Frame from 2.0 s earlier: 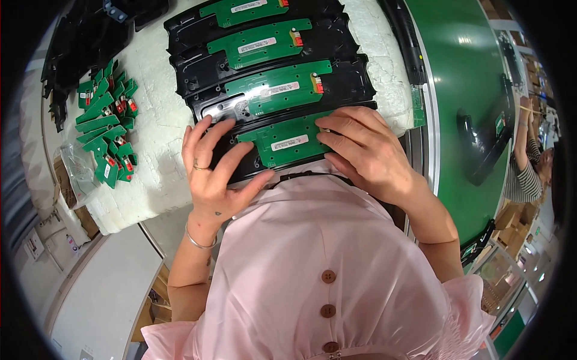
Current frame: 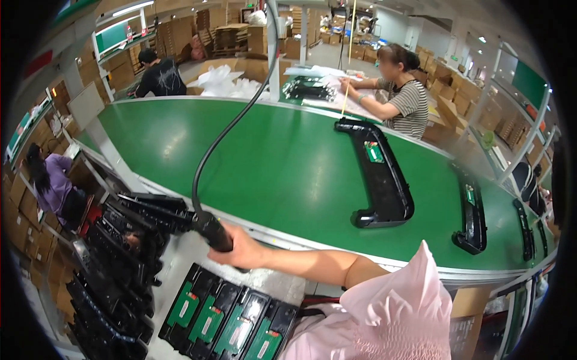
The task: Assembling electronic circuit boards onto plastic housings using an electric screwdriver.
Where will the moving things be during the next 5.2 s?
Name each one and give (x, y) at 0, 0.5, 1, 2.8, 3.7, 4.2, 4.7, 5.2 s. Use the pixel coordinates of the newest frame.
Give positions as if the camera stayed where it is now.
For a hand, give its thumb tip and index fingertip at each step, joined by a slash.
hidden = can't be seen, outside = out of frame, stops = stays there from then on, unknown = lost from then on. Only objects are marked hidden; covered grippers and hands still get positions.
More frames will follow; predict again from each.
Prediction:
black electric screwdriver: (213, 231) (204, 239) (203, 244) (179, 318) (142, 269) (136, 271) (145, 318) (130, 289)
right hand: (211, 256)/(207, 237) (207, 262)/(199, 242) (207, 266)/(202, 249) (188, 329)/(162, 303) (135, 279)/(128, 269) (136, 285)/(132, 280) (141, 316)/(120, 304) (128, 300)/(118, 288)

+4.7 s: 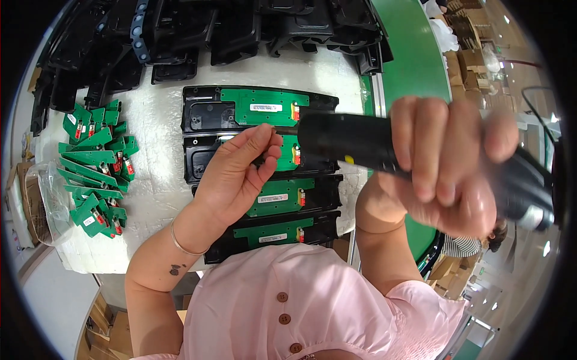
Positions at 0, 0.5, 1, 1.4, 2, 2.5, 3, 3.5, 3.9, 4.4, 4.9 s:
black electric screwdriver: (419, 157) (378, 56) (341, 32) (381, 75) (371, 50) (334, 21) (386, 71) (373, 113) (370, 90) (287, 14) (292, 2)
handful of small black screws: (261, 159) (267, 160) (254, 153) (244, 148) (259, 153) (251, 148) (241, 143) (238, 142) (244, 139) (260, 154) (262, 155)
left hand: (257, 131)/(269, 130) (263, 126)/(292, 132) (272, 134)/(283, 133) (247, 118)/(257, 114) (255, 119)/(283, 121) (265, 127)/(278, 132) (238, 112)/(251, 111) (233, 108)/(246, 112) (235, 102)/(260, 110) (263, 126)/(278, 129) (247, 117)/(258, 114)
right hand: (457, 178)/(493, 140) (333, 42)/(345, 15) (289, 27)/(302, 10) (412, 59)/(405, 10) (340, 31)/(347, 1) (288, 13)/outside (417, 54)/outside (395, 144)/(471, 72) (360, 102)/(405, 16) (230, 9)/outside (235, 2)/outside

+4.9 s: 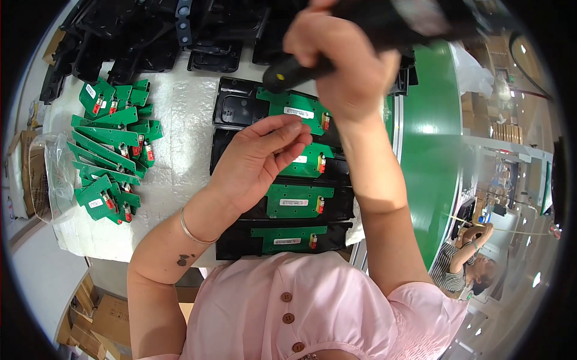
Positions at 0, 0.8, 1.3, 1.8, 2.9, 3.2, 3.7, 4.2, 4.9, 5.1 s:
black electric screwdriver: (374, 29) (412, 100) (392, 81) (443, 177) (415, 110) (428, 134) (438, 204) (421, 83) (426, 75) (453, 179)
handful of small black screws: (295, 161) (297, 164) (291, 161) (285, 158) hidden hidden (299, 172) (311, 179) (297, 171) (294, 169)
left hand: (288, 122)/(298, 120) (300, 132)/(322, 143) (316, 152)/(323, 159) (290, 125)/(299, 130) (322, 161)/(327, 161) (305, 145)/(315, 148) (300, 140)/(319, 152) (318, 157)/(329, 163) (310, 149)/(320, 149) (296, 140)/(308, 141)
right hand: (323, 11)/outside (388, 96)/(391, 58) (329, 82)/(338, 61) (454, 202)/(509, 175) (375, 99)/(382, 78) (409, 128)/(431, 92) (457, 241)/(484, 219) (403, 68)/(403, 57) (406, 66)/(404, 51) (467, 204)/(510, 174)

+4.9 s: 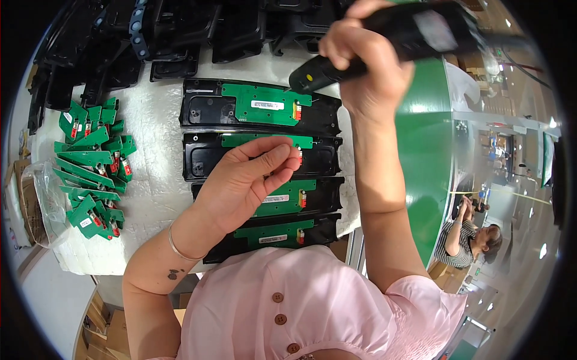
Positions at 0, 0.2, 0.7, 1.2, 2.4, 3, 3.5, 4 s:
black electric screwdriver: (389, 43) (430, 162) (427, 136) (402, 100) (433, 215) (412, 83) (415, 72) (433, 236)
handful of small black screws: (267, 168) (262, 166) (278, 171) hidden (277, 179) (284, 185) stops
left hand: (277, 144)/(290, 141) (261, 136)/(275, 135) (276, 141)/(303, 148) (291, 160)/(301, 160) (274, 148)/(293, 154) (291, 163)/(307, 165) (283, 160)/(293, 158) (286, 158)/(296, 165)
right hand: (363, 37)/(359, 21) (452, 192)/(507, 150) (418, 131)/(433, 81) (371, 89)/(379, 62) (458, 258)/(488, 227) (393, 68)/(399, 56) (382, 62)/(387, 52) (441, 282)/(477, 256)

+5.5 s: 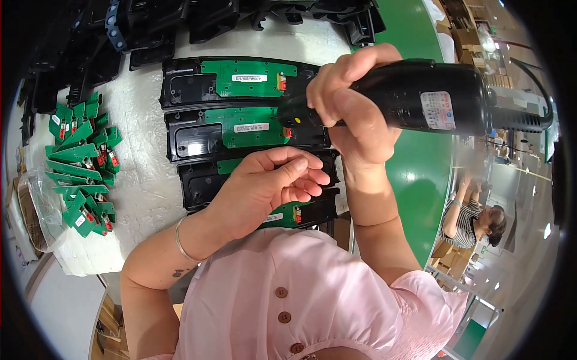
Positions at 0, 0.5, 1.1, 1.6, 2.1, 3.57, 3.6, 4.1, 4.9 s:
black electric screwdriver: (392, 97) (444, 164) (440, 217) (458, 215) (438, 196) (432, 184) (433, 184) (433, 186) (434, 189)
handful of small black screws: hidden hidden hidden (294, 184) (262, 175) hidden hidden hidden hidden
left hand: (303, 160)/(318, 165) (289, 144)/(303, 155) (283, 150)/(291, 157) (296, 162)/(313, 159) (262, 146)/(277, 150) (251, 141)/(257, 143) (251, 140)/(256, 143) (245, 134)/(253, 144) (237, 123)/(240, 141)
right hand: (342, 94)/(349, 66) (435, 162)/(473, 123) (462, 251)/(491, 222) (441, 229)/(464, 203) (415, 182)/(428, 165) (413, 172)/(427, 156) (414, 173)/(428, 157) unknown

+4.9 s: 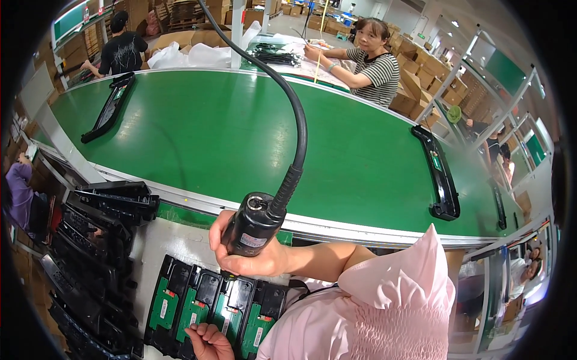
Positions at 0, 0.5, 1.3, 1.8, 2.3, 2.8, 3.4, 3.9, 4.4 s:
black electric screwdriver: (250, 231) (251, 233) (251, 228) (245, 226) (242, 229) (206, 252) (163, 278) (159, 261) (137, 265)
left hand: (186, 330)/(197, 334) (189, 331)/(197, 334) (187, 332)/(195, 333) (185, 335)/(193, 336) (179, 332)/(189, 335) (178, 332)/(185, 330) (168, 333)/(169, 325) (174, 327)/(173, 320) (175, 331)/(172, 320)
right hand: (225, 264)/(216, 243) (226, 264)/(217, 243) (227, 259)/(219, 238) (220, 260)/(211, 240) (215, 266)/(204, 243) unknown

